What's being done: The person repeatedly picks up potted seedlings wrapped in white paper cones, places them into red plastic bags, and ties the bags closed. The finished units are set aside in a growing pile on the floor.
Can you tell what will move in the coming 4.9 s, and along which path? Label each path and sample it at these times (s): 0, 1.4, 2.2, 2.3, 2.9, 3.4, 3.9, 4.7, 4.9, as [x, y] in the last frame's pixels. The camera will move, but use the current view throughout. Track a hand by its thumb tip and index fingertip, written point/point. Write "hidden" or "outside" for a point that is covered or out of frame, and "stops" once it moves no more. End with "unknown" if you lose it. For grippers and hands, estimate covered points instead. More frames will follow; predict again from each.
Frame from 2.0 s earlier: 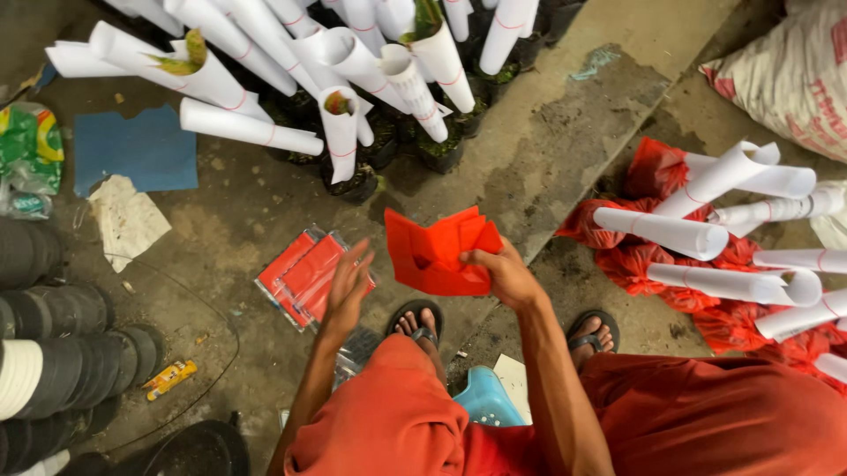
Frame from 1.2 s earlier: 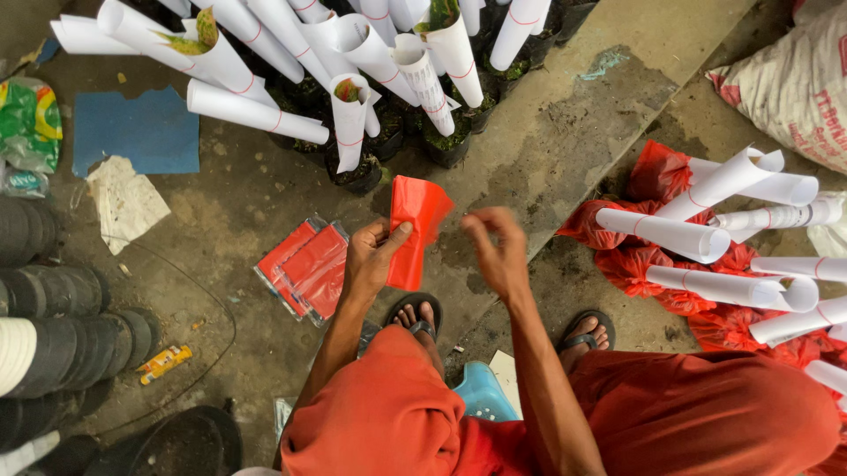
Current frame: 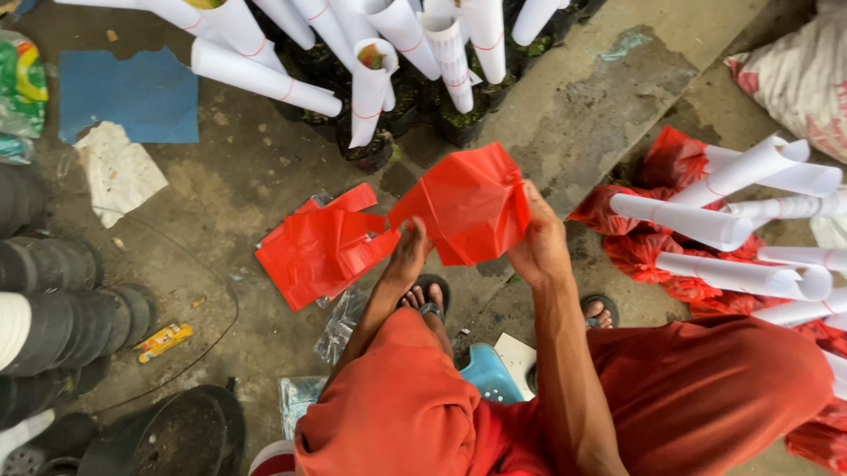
red plastic bag: [463, 205] [494, 219] [468, 222] [470, 220] [459, 209] [446, 212] [429, 192] [441, 197] [440, 199]
potted seedling in printed white paper cone: [453, 73] [453, 73] [453, 73] [453, 73] [453, 73] [478, 73] [490, 192] [403, 174] [425, 178]
left hand: [417, 221]/[426, 226] [503, 191]/[495, 199] [424, 211]/[416, 193] [422, 206]/[418, 194] [426, 197]/[420, 182] [415, 227]/[418, 224] [420, 225]/[414, 190] [412, 200]/[398, 200] [416, 201]/[407, 200]
right hand: [526, 187]/[510, 187] [505, 212]/[506, 206] [518, 201]/[518, 200] [516, 202]/[515, 199] [482, 183]/[500, 180] [498, 129]/[494, 141] [487, 204]/[481, 210] [475, 185]/[481, 187] [469, 185]/[474, 179]

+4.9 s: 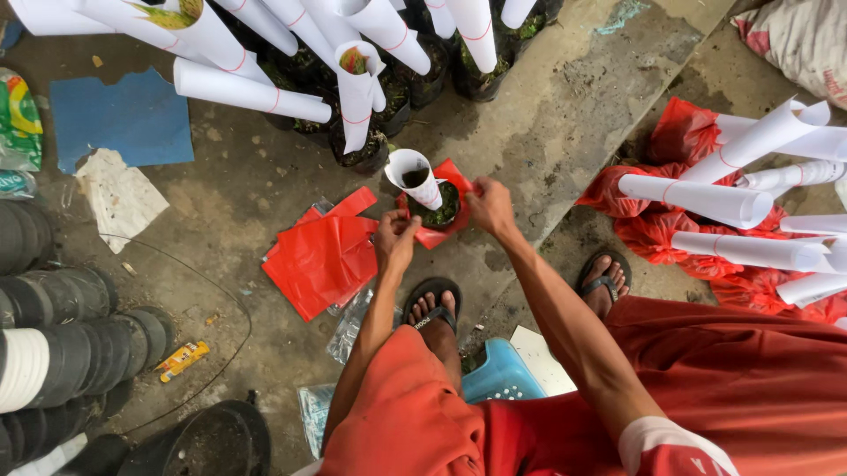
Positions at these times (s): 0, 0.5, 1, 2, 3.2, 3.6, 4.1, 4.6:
red plastic bag: [439, 209] [451, 198] [462, 206] [458, 201] [455, 214] [469, 202] [468, 205] [458, 208]
potted seedling in printed white paper cone: [422, 186] [417, 191] [426, 185] [429, 175] [463, 192] [441, 187] [439, 188] [442, 180]
left hand: [415, 214]/[405, 212] [402, 196]/[392, 188] [451, 236]/[431, 233] [450, 226]/[449, 198] [447, 224]/[442, 214] [449, 236]/[444, 233] [447, 236]/[445, 233] [429, 224]/[424, 223]
right hand: [469, 192]/[474, 185] [497, 183]/[499, 189] [485, 229]/[493, 222] [460, 237]/[456, 234] [458, 234]/[456, 238] [462, 229]/[454, 233] [460, 228]/[454, 231] [481, 203]/[483, 207]

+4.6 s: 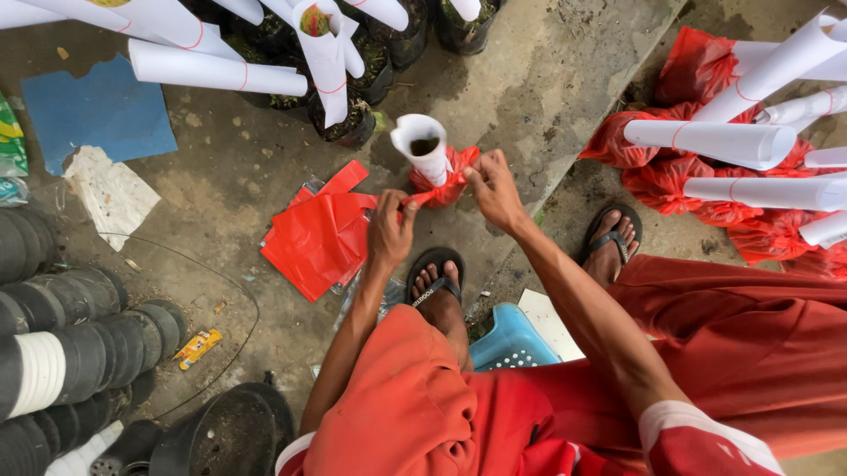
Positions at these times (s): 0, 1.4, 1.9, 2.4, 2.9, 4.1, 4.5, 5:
red plastic bag: [446, 181] [456, 178] [458, 171] [458, 178] [453, 170] [442, 176] [644, 117] [811, 292]
potted seedling in printed white paper cone: [426, 153] [426, 183] [446, 187] [435, 173] [444, 189] [442, 134] [728, 16] outside
left hand: [416, 201]/[412, 201] [442, 210]/[425, 212] [436, 212]/[424, 212] [443, 210]/[435, 209] [443, 209]/[438, 208] [375, 224]/[352, 215] [351, 213]/[340, 211] [348, 201]/[335, 202]
right hand: [469, 174]/[472, 178] [445, 204]/[449, 203] [453, 212]/[445, 199] [450, 205]/[444, 204] [451, 204]/[440, 198] [443, 195]/[458, 137] [659, 160]/[686, 63] [809, 297]/outside

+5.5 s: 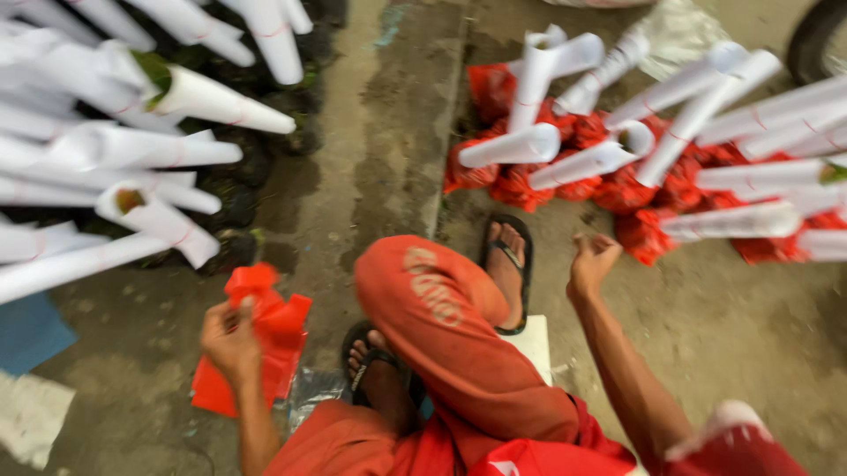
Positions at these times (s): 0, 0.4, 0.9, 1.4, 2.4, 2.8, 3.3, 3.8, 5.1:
red plastic bag: [265, 307] [247, 273] [232, 306] [268, 283] [295, 285] [284, 297] [296, 289] [303, 287] [281, 291]
leafy potted seedling in white paper cone: [232, 106] [232, 106] [232, 106] [232, 106] [232, 106] [232, 106] [232, 106] [232, 106] [310, 176]
left hand: [247, 302]/[239, 307] [244, 292]/[224, 290] [240, 298]/[232, 302] [271, 289]/[229, 279] [282, 297]/[272, 290] [251, 311]/[250, 303] [273, 301]/[260, 289] [271, 293]/[250, 294] [268, 304]/[248, 283]
right hand: [586, 229]/[611, 235] [330, 230]/[327, 221] [257, 300]/[267, 288] [290, 293]/[296, 282] [307, 277]/[311, 289] [314, 267]/[314, 272] [330, 285]/[330, 267] [345, 264]/[337, 250] [303, 238]/[307, 258]

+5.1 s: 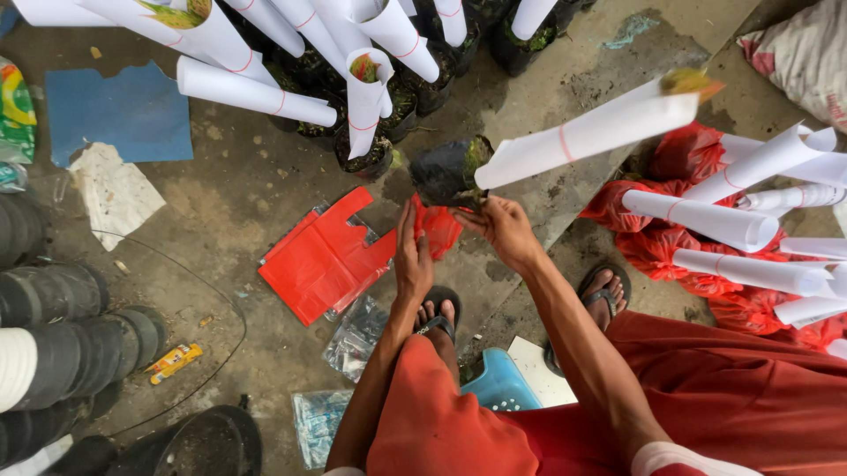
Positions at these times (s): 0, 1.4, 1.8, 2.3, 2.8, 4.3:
red plastic bag: [437, 227] [410, 218] [445, 230] [475, 232] [469, 227] [477, 221]
leafy potted seedling in white paper cone: [556, 145] [533, 219] [493, 228] [461, 265] [464, 259] [529, 240]
left hand: [420, 232]/[412, 202] [373, 224]/[372, 211] [414, 218]/[426, 206] [453, 211]/[449, 203] [452, 212]/[444, 213] [470, 206]/[464, 183]
right hand: [490, 194]/[484, 214] [474, 239]/[458, 234] [485, 236]/[477, 237] [505, 229]/[511, 239] [503, 240]/[500, 246] [525, 204]/[522, 204]

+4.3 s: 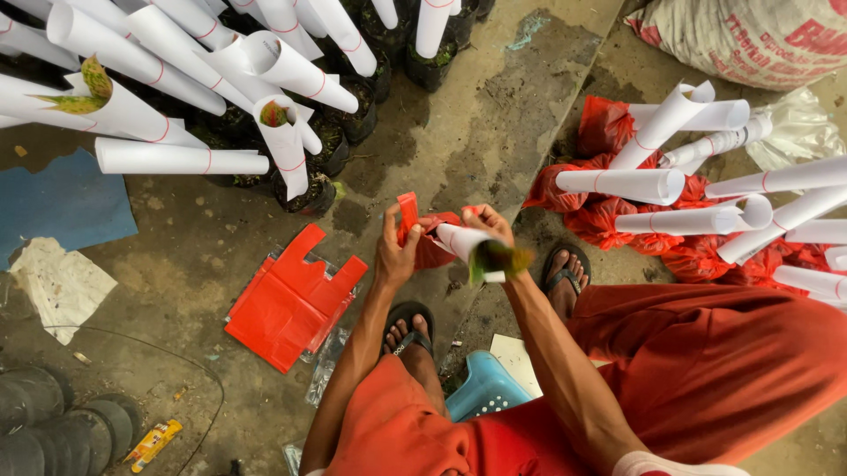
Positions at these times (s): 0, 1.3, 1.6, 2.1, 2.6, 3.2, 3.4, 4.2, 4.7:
red plastic bag: [427, 238] [440, 265] [438, 257] [440, 260] [441, 259] [434, 236] [433, 228] [436, 242] [434, 238]
leafy potted seedling in white paper cone: [466, 245] [471, 331] [467, 328] [476, 330] [478, 334] [469, 223] [444, 246] [474, 264] [465, 266]
left hand: [416, 225]/[406, 205] [442, 265]/[418, 203] [439, 261]/[408, 207] [436, 261]/[418, 245] [433, 263]/[433, 260] [411, 226]/[417, 228] [411, 221]/[422, 224] [441, 226]/[418, 197] [440, 222]/[425, 211]
right hand: [468, 212]/[466, 213] [446, 259]/[447, 260] [448, 244]/[453, 250] [445, 263]/[444, 271] [451, 263]/[448, 274] [451, 231]/[457, 210] [458, 207]/[457, 212] [442, 226]/[437, 218] [445, 224]/[448, 224]

